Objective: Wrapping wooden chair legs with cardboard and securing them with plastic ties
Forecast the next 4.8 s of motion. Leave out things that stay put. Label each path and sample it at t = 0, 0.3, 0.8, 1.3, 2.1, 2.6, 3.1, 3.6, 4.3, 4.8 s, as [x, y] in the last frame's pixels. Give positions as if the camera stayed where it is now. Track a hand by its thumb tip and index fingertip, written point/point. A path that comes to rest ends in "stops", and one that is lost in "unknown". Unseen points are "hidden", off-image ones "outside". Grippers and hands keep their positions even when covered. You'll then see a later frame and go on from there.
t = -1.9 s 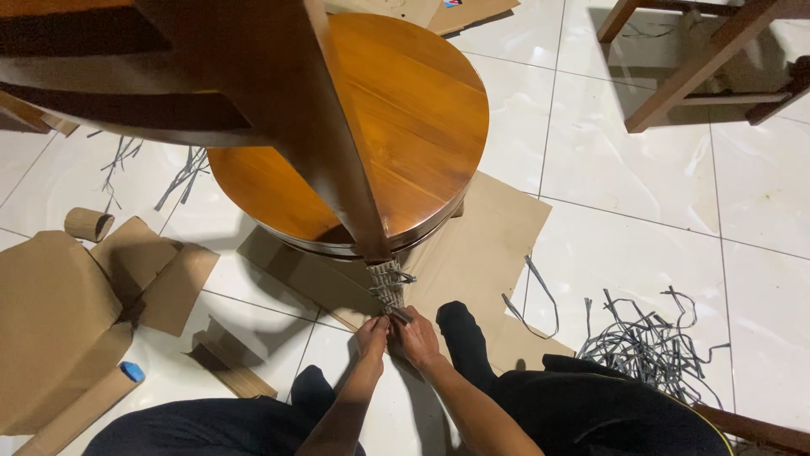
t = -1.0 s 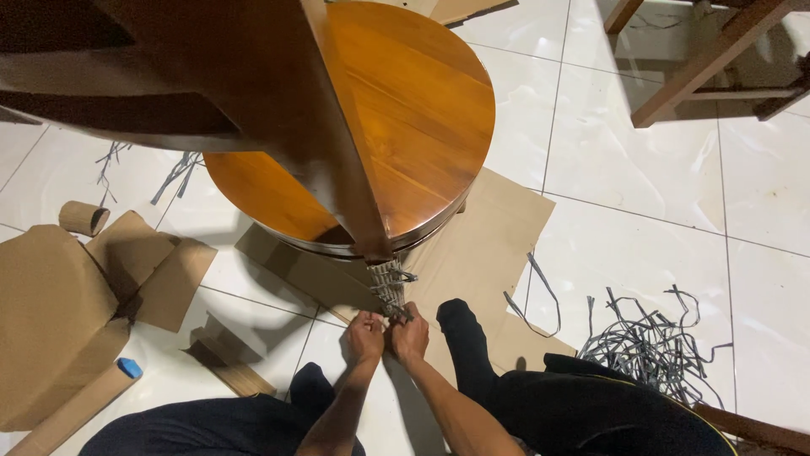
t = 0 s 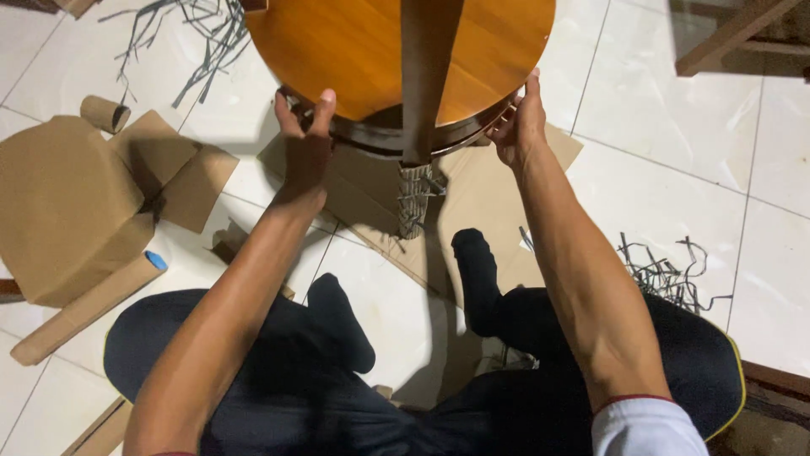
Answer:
round-seat wooden chair: [399, 51] [397, 49] [399, 39] [443, 34] [427, 22] [434, 37] [436, 71] [436, 48] [396, 5] [420, 21]
large flat cardboard sheet: [462, 209] [462, 209] [462, 209] [462, 209] [462, 209] [462, 209] [462, 209] [412, 232] [401, 229] [401, 227]
left hand: [331, 98]/[282, 87] [324, 114]/[279, 108] [308, 88]/[267, 82] [300, 32]/[296, 15] [324, 166]/[314, 150] [361, 204]/[331, 179] [371, 286]/[326, 279] [382, 314]/[365, 322] [344, 292]/[335, 297] [339, 274]/[323, 271]
right hand: [538, 69]/[495, 86] [531, 63]/[484, 88] [509, 88]/[495, 104] [489, 168]/[481, 182] [521, 133]/[499, 128] [519, 157]/[500, 148] [516, 148]/[497, 143] [520, 142]/[500, 130] [468, 131]/[450, 118] [469, 161]/[459, 138]

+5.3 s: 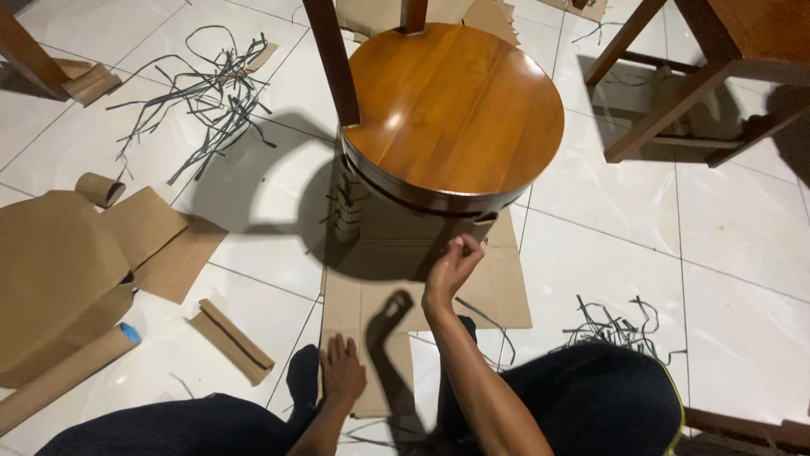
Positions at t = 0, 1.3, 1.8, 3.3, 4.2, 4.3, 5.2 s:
cardboard tube with blue end: [66, 377] [66, 377] [66, 377] [60, 383] [79, 287] [198, 251] [465, 276]
left hand: [362, 365]/[348, 336] [456, 399]/[464, 373] [242, 350]/[225, 335] [135, 366]/[126, 364] [59, 310]/[56, 303] [201, 288]/[218, 260] [444, 296]/[444, 270]
right hand: [458, 243]/[462, 237] [378, 287]/[373, 273] [317, 384]/[298, 331] [319, 331]/[314, 298] [355, 308]/[348, 273] [372, 299]/[371, 236] [467, 273]/[467, 261]

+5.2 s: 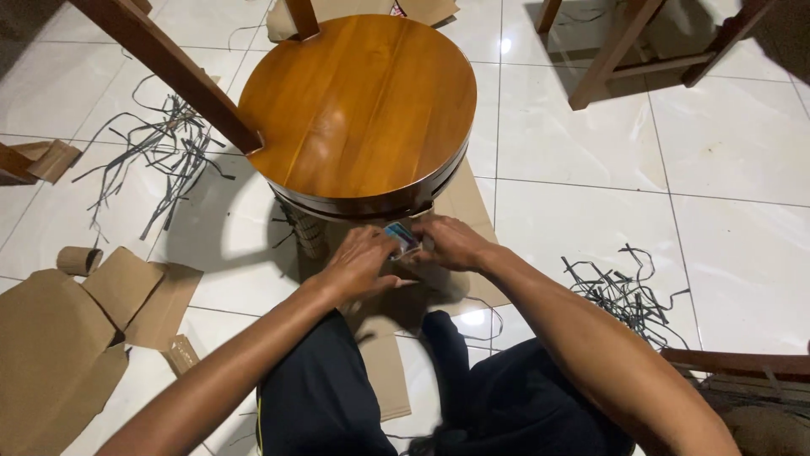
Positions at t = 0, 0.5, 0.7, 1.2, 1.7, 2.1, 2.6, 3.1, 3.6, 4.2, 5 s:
cardboard tube with blue end: [402, 260] [416, 284] [407, 282] [280, 307] [289, 316] stops
dark plastic tie: [491, 310] [491, 310] [491, 310] [491, 310] [491, 310] [491, 310] [474, 293] [513, 215] [451, 229] [441, 228] [433, 221]
folded cardboard leg sleeve: [424, 215] [424, 215] [424, 215] [429, 256] [427, 246] [429, 244] [429, 239] [430, 240] [431, 244] [428, 250] [420, 248]
left hand: [398, 283]/[394, 257] [415, 273]/[409, 267] [402, 266]/[397, 259] [294, 291]/[284, 289] [371, 306]/[370, 280] [435, 260]/[428, 257] [445, 234]/[418, 254] [444, 239]/[415, 258] [443, 239]/[417, 258] [426, 245]/[425, 248] [398, 234]/[393, 233]
right hand: [416, 255]/[416, 243] [436, 253]/[446, 244] [432, 249]/[438, 240] [417, 225]/[443, 219] [415, 224]/[434, 217] [412, 229]/[422, 216] [484, 288]/[482, 280] [518, 205]/[520, 206] [447, 215]/[441, 219] [418, 234]/[423, 223] [405, 231]/[416, 217]

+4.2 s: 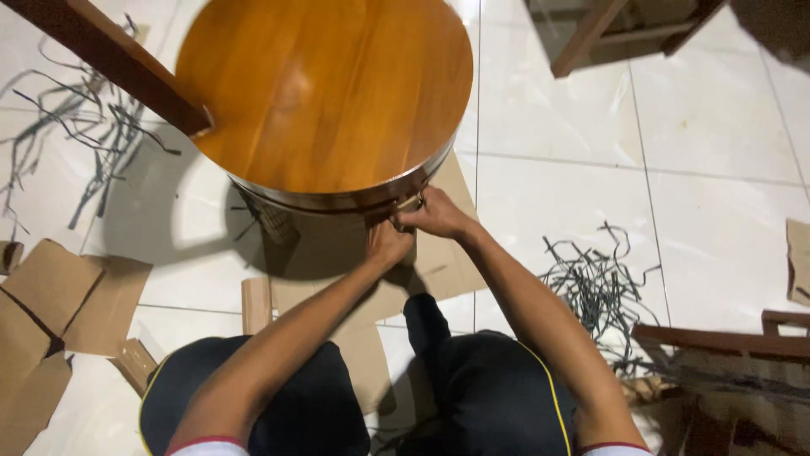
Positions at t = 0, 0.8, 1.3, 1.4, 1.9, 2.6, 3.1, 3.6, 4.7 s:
dark plastic tie: [418, 209] [409, 197] [410, 203] [410, 202] [402, 245] [377, 246] [389, 255] [385, 253] [380, 247]
folded cardboard leg sleeve: [405, 234] [396, 230] [398, 234] [398, 233] [398, 250] stops
left hand: [402, 230]/[402, 232] [371, 216]/[366, 215] [375, 223]/[374, 227] [376, 221]/[376, 228] [378, 230]/[377, 245] [372, 267]/[378, 269] [401, 287]/[400, 292] [399, 286]/[398, 293] [402, 278]/[404, 288]
right hand: [393, 220]/[398, 208] [379, 216]/[390, 200] [390, 217]/[396, 202] [390, 218]/[395, 204] [424, 251]/[415, 252] [421, 242]/[397, 236] [405, 245]/[406, 248] [402, 242]/[404, 241] [390, 247]/[392, 250]

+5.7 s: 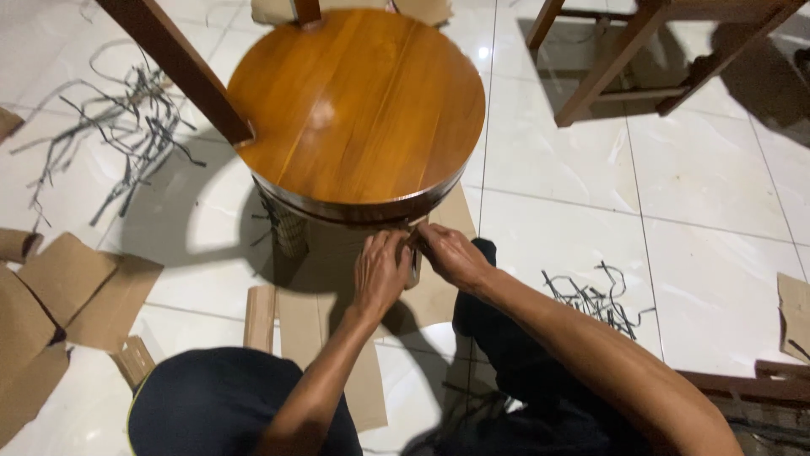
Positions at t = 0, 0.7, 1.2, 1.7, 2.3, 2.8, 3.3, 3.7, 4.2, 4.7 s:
left hand: [401, 252]/[405, 238] [416, 244]/[419, 253] [414, 241]/[420, 255] [414, 238]/[418, 242] [399, 240]/[398, 246] [375, 238]/[375, 242] [371, 226]/[369, 228] [379, 234]/[382, 230] [368, 227]/[369, 226] [395, 234]/[398, 233]
right hand: [421, 246]/[422, 246] [428, 251]/[437, 254] [423, 255]/[431, 252] [424, 237]/[427, 245] [418, 242]/[426, 249] [437, 236]/[440, 247] [441, 239]/[434, 242] [449, 238]/[444, 237] [464, 226]/[461, 232] [461, 209]/[458, 212]

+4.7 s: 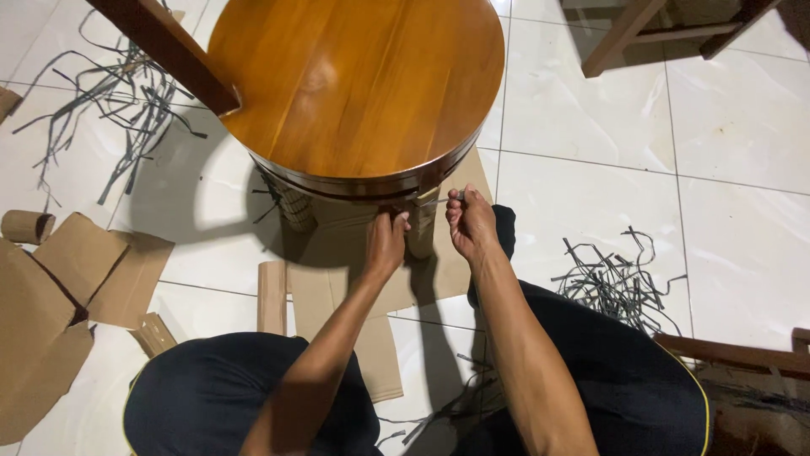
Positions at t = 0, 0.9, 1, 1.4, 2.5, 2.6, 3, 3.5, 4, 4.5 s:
dark plastic tie: [425, 204] [422, 210] [419, 216] [426, 215] [421, 217] [420, 218] [421, 221] [418, 216] stops
left hand: [401, 216]/[404, 215] [413, 212]/[406, 225] [411, 212]/[412, 230] [419, 215]/[418, 226] [421, 215]/[416, 216] stops
right hand: [471, 188]/[468, 192] [433, 212]/[429, 221] [430, 220]/[419, 228] [419, 224]/[409, 237] [424, 223]/[423, 225] [423, 223]/[424, 225] [429, 228]/[428, 230] [422, 214]/[423, 214] stops

